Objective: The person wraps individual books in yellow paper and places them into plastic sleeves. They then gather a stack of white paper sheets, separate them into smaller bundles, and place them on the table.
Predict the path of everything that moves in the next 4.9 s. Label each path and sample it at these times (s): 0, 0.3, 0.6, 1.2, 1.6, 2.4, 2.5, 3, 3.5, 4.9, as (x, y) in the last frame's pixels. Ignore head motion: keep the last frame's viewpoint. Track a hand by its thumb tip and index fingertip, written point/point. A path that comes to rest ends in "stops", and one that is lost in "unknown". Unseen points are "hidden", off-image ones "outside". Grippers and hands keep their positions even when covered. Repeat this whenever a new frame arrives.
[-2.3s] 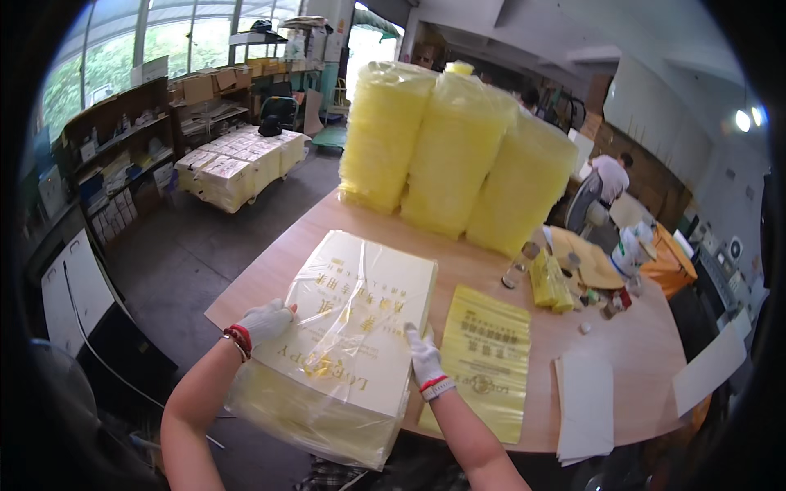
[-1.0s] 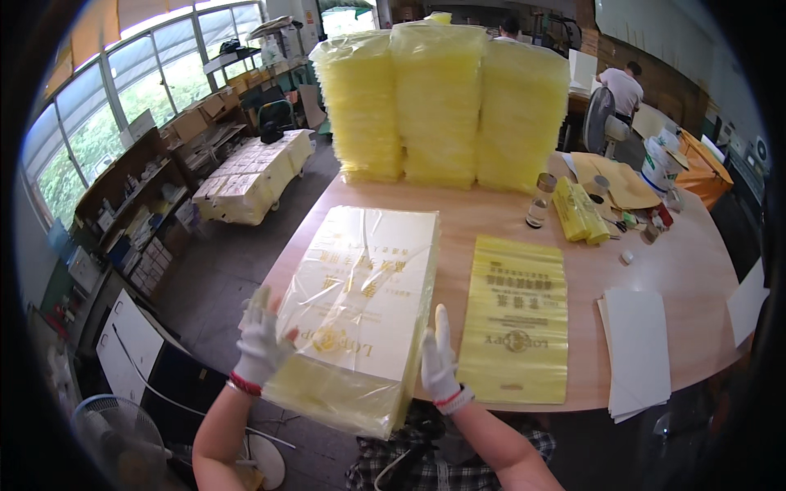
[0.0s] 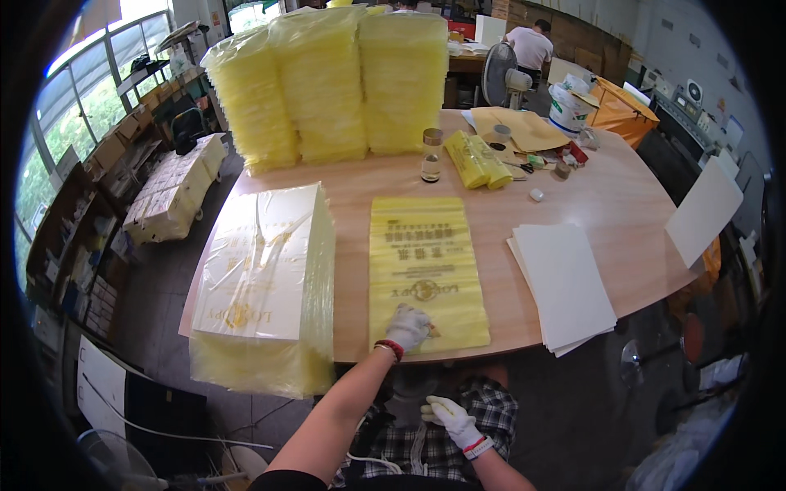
yellow printed plastic bag: (425, 270) (423, 271) (425, 274) (420, 283) (422, 275) (422, 275) (422, 275) (425, 273) (425, 278) (430, 322)
white paper sheet: (565, 282) (565, 282) (565, 282) (565, 282) (567, 280) (504, 346) (503, 336) (476, 341) (427, 351) (428, 331)
left hand: (430, 329)/(425, 328) (424, 322)/(423, 319) (392, 269)/(397, 273) (403, 321)/(403, 291) (411, 361)/(414, 349) (479, 418)/(477, 379) (477, 416)/(475, 378) (414, 279)/(423, 283) (444, 361)/(449, 340) (390, 409)/(391, 408)
right hand: (436, 406)/(428, 400) (441, 335)/(435, 329) (469, 330)/(483, 323) (475, 358)/(476, 348) (541, 344)/(566, 304) (503, 380)/(496, 364) (483, 374)/(484, 362) (511, 386)/(511, 371) (472, 323)/(479, 300) (449, 392)/(445, 379)

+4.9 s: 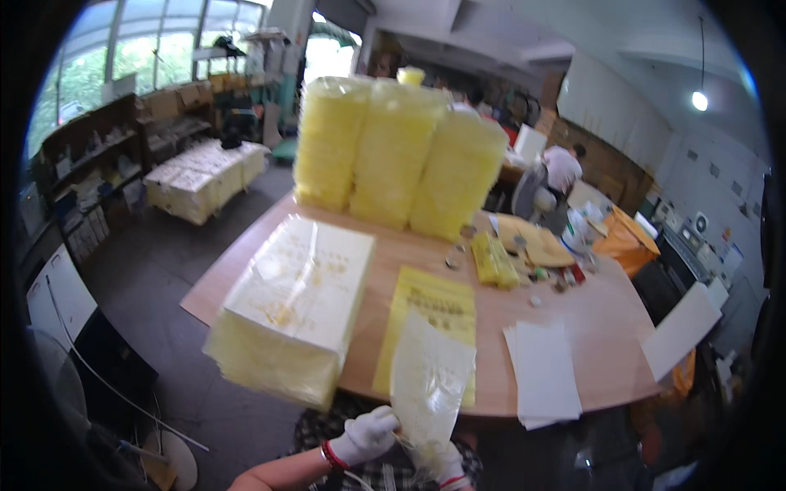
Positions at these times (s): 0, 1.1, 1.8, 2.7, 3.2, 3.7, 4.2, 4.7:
yellow printed plastic bag: (432, 378) (309, 284) stops
white paper sheet: (432, 383) (309, 280) stops
yellow printed plastic bag: (430, 313) (435, 340) (434, 343) stops
white paper sheet: (547, 369) (547, 369) (547, 369) (550, 376) (489, 422) (488, 409) (465, 415) (416, 410)
left hand: (392, 432)/(395, 430) (423, 395)/(421, 388) (409, 331)/(409, 334) (440, 389)/(451, 379) (448, 433)/(454, 424) (445, 390)/(450, 366) (475, 391)/(483, 378) (405, 377)/(417, 367)
right hand: (428, 442)/(425, 432) (436, 455)/(430, 453) (446, 399)/(455, 399) (519, 415)/(534, 407) (506, 445)/(500, 445) (478, 437)/(480, 431) (476, 433)/(479, 422) (461, 388)/(472, 369)

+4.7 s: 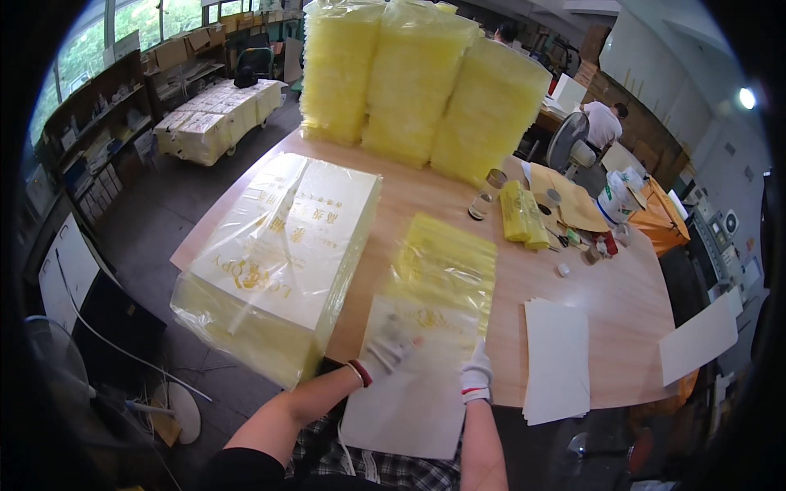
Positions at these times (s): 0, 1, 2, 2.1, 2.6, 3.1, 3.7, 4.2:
yellow printed plastic bag: (436, 301) (412, 393) (288, 234) (290, 233) (284, 234) stops
white paper sheet: (411, 381) (415, 394) (290, 226) (293, 224) (286, 228) stops
yellow printed plastic bag: hidden (450, 318) (450, 318) (450, 318) (438, 302) (447, 298) stops
left hand: (402, 344)/(416, 335) (334, 449)/(344, 434) (191, 279)/(198, 279) (186, 310)/(191, 310) (426, 364)/(424, 355) (422, 357)/(421, 352) (419, 355)/(417, 350) (419, 374)/(421, 369)
right hand: (466, 358)/(480, 337) (420, 489)/(419, 481) (295, 337)/(290, 332) (308, 356)/(303, 348) (418, 425)/(412, 420) (439, 383)/(432, 376) (440, 385)/(431, 380) (429, 416)/(423, 411)

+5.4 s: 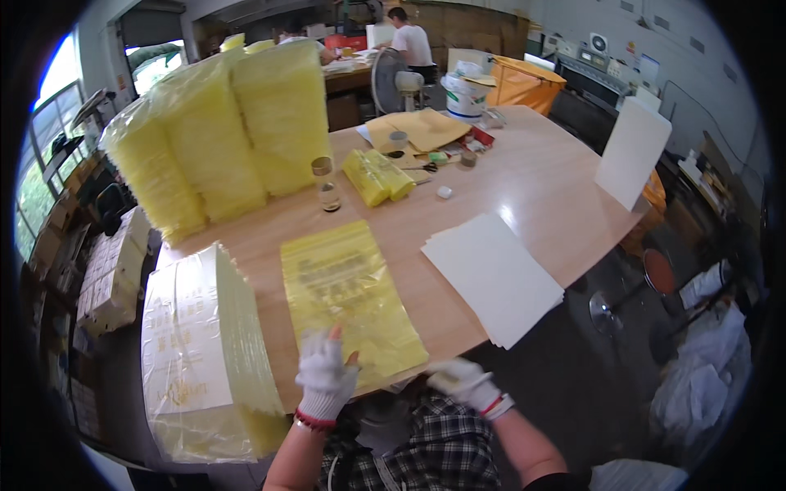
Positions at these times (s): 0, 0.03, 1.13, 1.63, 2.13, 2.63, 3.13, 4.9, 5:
yellow printed plastic bag: (349, 304) (349, 304) (349, 304) (349, 304) (364, 302) (349, 292) (352, 286) (385, 367) (385, 368)
white paper sheet: (496, 276) (496, 276) (462, 361) (485, 333) (417, 361) (375, 362) stops
left hand: (349, 357)/(340, 330) (346, 360)/(335, 333) (431, 417)/(422, 393) (366, 340)/(343, 313) (422, 369)/(414, 343) (311, 344)/(302, 335) (320, 330)/(318, 328) (346, 458)/(349, 456) (351, 447)/(353, 446)
right hand: (433, 388)/(432, 364) (452, 377)/(457, 352) (496, 375)/(484, 374) (477, 393)/(480, 377) (433, 372)/(438, 354) (408, 312)/(408, 294) (410, 315)/(413, 291) (466, 440)/(467, 436) (471, 408)/(462, 404)

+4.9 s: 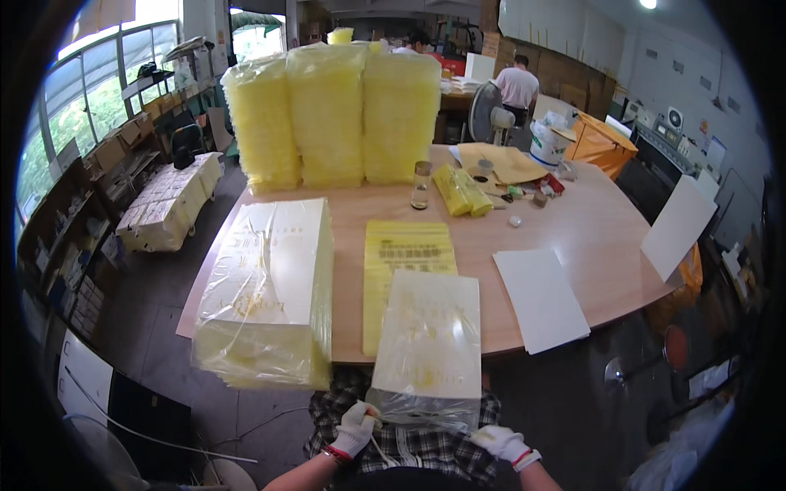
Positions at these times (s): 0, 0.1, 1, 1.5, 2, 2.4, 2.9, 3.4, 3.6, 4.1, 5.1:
yellow printed plastic bag: (430, 344) (430, 344) (265, 267) stops
white paper sheet: (430, 334) (430, 335) (265, 262) stops
yellow printed plastic bag: (405, 260) (405, 260) (405, 260) (408, 274) (415, 278) (417, 280) (410, 288) stops
white paper sheet: (542, 297) (542, 297) (542, 297) (542, 297) (542, 297) (542, 297) (540, 293) (538, 293) (503, 343) (490, 341) (420, 353)
left hand: (369, 416)/(374, 414) (382, 403)/(385, 402) (295, 394)/(297, 396) (414, 334)/(413, 332) (388, 289)/(390, 292) (419, 295)/(421, 278) (397, 329)/(397, 305) (486, 359)/(491, 358) (475, 361)/(477, 361) (466, 391)/(461, 357) (406, 326)/(407, 313)
right hand: (478, 428)/(478, 426) (490, 399)/(483, 394) (336, 379)/(328, 378) (445, 395)/(440, 392) (430, 333)/(439, 331) (407, 331)/(412, 315) (519, 355)/(542, 328) (530, 333)/(532, 331) (497, 382)/(495, 375) (475, 371)/(478, 364) (460, 322)/(468, 297)

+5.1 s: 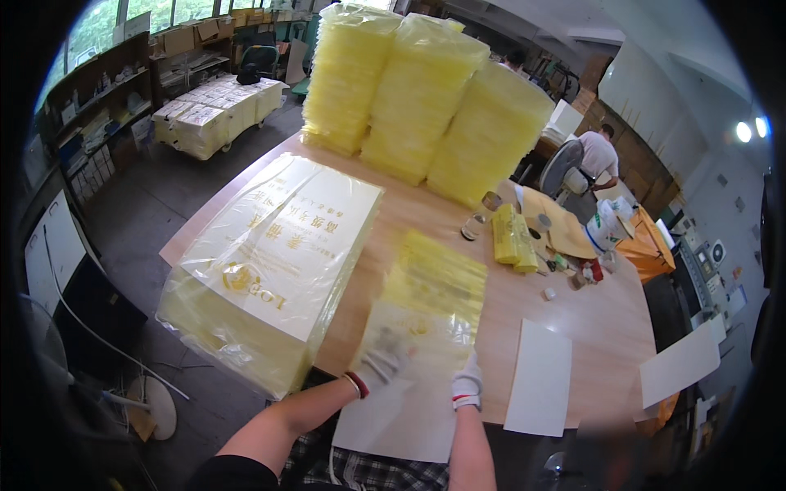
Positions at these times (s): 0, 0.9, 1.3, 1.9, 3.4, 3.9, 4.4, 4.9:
yellow printed plastic bag: (424, 313) (395, 408) (411, 389) (282, 244) stops
white paper sheet: (403, 387) (398, 404) (413, 384) (285, 236) stops
yellow printed plastic bag: hidden (445, 312) (445, 312) (445, 312) (433, 316) (423, 317) stops
white paper sheet: (540, 377) (540, 377) (540, 377) (540, 377) (540, 377) (540, 377) (488, 406) (477, 405)
left hand: (404, 359)/(411, 348) (311, 454)/(321, 450) (350, 439)/(355, 441) (174, 280)/(179, 279) (437, 334)/(441, 326) (414, 359)/(431, 341) (452, 425)/(455, 430) (434, 466)/(449, 436)
right hand: (454, 372)/(474, 351) (408, 489)/(417, 475) (445, 453)/(444, 447) (274, 359)/(269, 357) (415, 359)/(431, 353) (475, 420)/(495, 405) (461, 446)/(466, 441) (456, 437)/(458, 429)

